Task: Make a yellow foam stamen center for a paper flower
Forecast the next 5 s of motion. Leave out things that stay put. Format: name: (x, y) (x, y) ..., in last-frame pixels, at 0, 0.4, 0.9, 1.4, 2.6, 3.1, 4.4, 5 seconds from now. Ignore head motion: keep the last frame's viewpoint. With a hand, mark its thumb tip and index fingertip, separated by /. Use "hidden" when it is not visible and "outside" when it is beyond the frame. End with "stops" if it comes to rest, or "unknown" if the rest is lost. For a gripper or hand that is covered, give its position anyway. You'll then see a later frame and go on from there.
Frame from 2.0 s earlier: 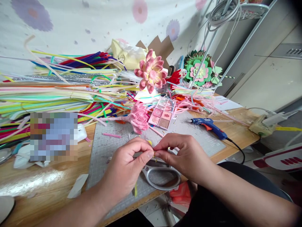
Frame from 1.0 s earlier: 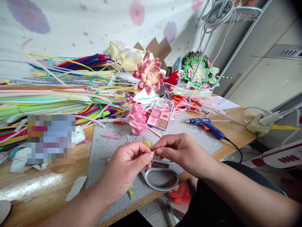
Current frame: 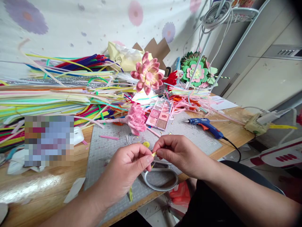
yellow foam strip: (131, 191) (131, 191) (131, 191) (131, 189) (132, 193) (138, 167) (132, 181) (136, 176)
left hand: (152, 154)/(152, 162) (153, 155)/(153, 162) (153, 154)/(152, 162) (152, 154)/(152, 162) (152, 159)/(155, 163) (152, 162)/(161, 166) (150, 154)/(151, 157) (148, 155)/(152, 156)
right hand: (156, 153)/(153, 157) (155, 154)/(155, 155) (157, 152)/(154, 157) (155, 154)/(151, 158) (151, 166)/(159, 159) (152, 168)/(155, 158) (150, 156)/(148, 154) (149, 155)/(146, 152)

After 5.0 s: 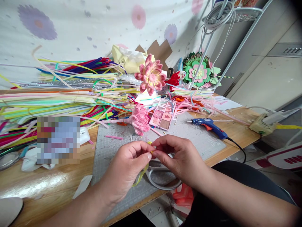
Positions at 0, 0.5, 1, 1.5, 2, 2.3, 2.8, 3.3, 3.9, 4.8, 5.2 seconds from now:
yellow foam strip: (142, 174) (145, 182) (147, 181) (148, 180) (144, 173) (142, 171) (145, 175) (141, 177) (150, 172) (144, 163) (141, 160)
blue hot glue gun: (210, 126) (210, 126) (210, 126) (210, 126) (210, 126) (210, 126) (210, 126) (210, 126) (210, 126) (213, 115) (203, 145)
left hand: (153, 154)/(156, 154) (148, 155)/(149, 145) (149, 155)/(150, 153) (153, 155)/(155, 159) (151, 150)/(152, 160) (151, 149)/(151, 159) (153, 149)/(156, 156) (153, 153)/(156, 157) (153, 152)/(153, 163) (148, 142)/(147, 153) (142, 141)/(144, 149)
right hand: (154, 154)/(151, 151) (153, 153)/(149, 154) (158, 154)/(155, 156) (155, 158)/(156, 156) (157, 157)/(157, 157) (163, 152)/(157, 149) (159, 152)/(157, 154) (159, 153)/(159, 154) (158, 158)/(156, 158) (215, 126)/(219, 126) (191, 159)/(195, 156)

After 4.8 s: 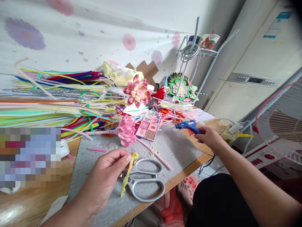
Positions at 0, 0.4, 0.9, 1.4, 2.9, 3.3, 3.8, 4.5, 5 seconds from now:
yellow foam strip: (127, 175) (125, 172) (126, 171) (127, 171) (129, 172) (135, 184) (130, 190) hidden hidden
blue hot glue gun: (191, 127) (177, 154) (169, 165) (169, 167) (184, 135) (186, 139) stops
left hand: (132, 153)/(132, 164) (128, 152)/(129, 161) (128, 154)/(130, 162) (128, 155)/(130, 164) (131, 156)/(132, 166) (137, 165)/(138, 174) (141, 167)/(142, 171) (139, 170)/(142, 174) (136, 169)/(140, 172)
right hand: (193, 136)/(196, 136) (170, 168)/(174, 165) (166, 170)/(165, 169) (168, 171)/(164, 168) (186, 133)/(188, 138) (142, 170)/(133, 170) (144, 164)/(142, 166) (142, 170)/(144, 167) (144, 166)/(142, 170)

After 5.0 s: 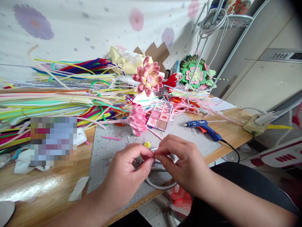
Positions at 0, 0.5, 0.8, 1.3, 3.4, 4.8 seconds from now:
yellow foam strip: hidden hidden (154, 166) (122, 189) (127, 179) hidden
left hand: (149, 158)/(153, 161) (150, 159)/(153, 166) (150, 163)/(152, 170) (148, 160)/(146, 163) (146, 140)/(147, 146) outside
right hand: (158, 156)/(156, 159) (153, 165)/(158, 162) (156, 167)/(158, 169) (176, 135)/(180, 135) unknown

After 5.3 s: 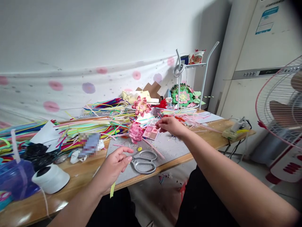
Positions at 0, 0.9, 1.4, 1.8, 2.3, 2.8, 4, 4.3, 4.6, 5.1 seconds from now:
yellow foam strip: (113, 188) (116, 159) (130, 145) (125, 149) (118, 154) (117, 149) (120, 150) (120, 153) (119, 158) (114, 157)
short white stamen wire: hidden hidden hidden hidden hidden hidden (127, 138) (129, 140) (136, 135) hidden
left hand: (133, 156)/(134, 155) (132, 141)/(133, 143) (129, 141)/(131, 140) (129, 144)/(129, 140) (126, 141)/(126, 142) (123, 137)/(123, 139) (127, 142)/(127, 143) (128, 144)/(128, 146) (126, 147)/(126, 149) (125, 143)/(124, 146)
right hand: (157, 128)/(156, 126) (153, 134)/(150, 136) (129, 142)/(131, 147) (126, 141)/(130, 141) (134, 139)/(134, 139) (134, 151)/(136, 151) (127, 138)/(129, 140) (129, 137)/(132, 138) (134, 131)/(137, 132) (135, 139)/(136, 138)

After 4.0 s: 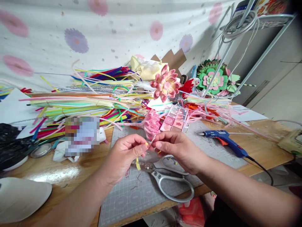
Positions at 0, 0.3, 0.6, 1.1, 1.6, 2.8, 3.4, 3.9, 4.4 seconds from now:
yellow foam strip: (138, 162) (137, 165) (132, 168) (123, 165) (142, 171) (156, 150) (158, 150) (158, 147) (161, 147)
short white stamen wire: (152, 141) (154, 145) (167, 137) hidden hidden (173, 153) (176, 155) (176, 152) (175, 157)
left hand: (148, 145)/(148, 148) (150, 150)/(150, 153) (143, 149)/(141, 152) (140, 142)/(138, 146) (155, 151)/(153, 153) (155, 156)/(148, 158) (154, 160)/(145, 160) (153, 156)/(150, 159) (150, 158)/(147, 166)
right hand: (154, 144)/(154, 143) (154, 139)/(158, 141) (165, 129)/(169, 132) (162, 141)/(165, 140) (155, 157)/(156, 146) (165, 142)/(166, 144) (167, 143)/(169, 145) (170, 139)/(172, 142) (175, 136)/(180, 137)

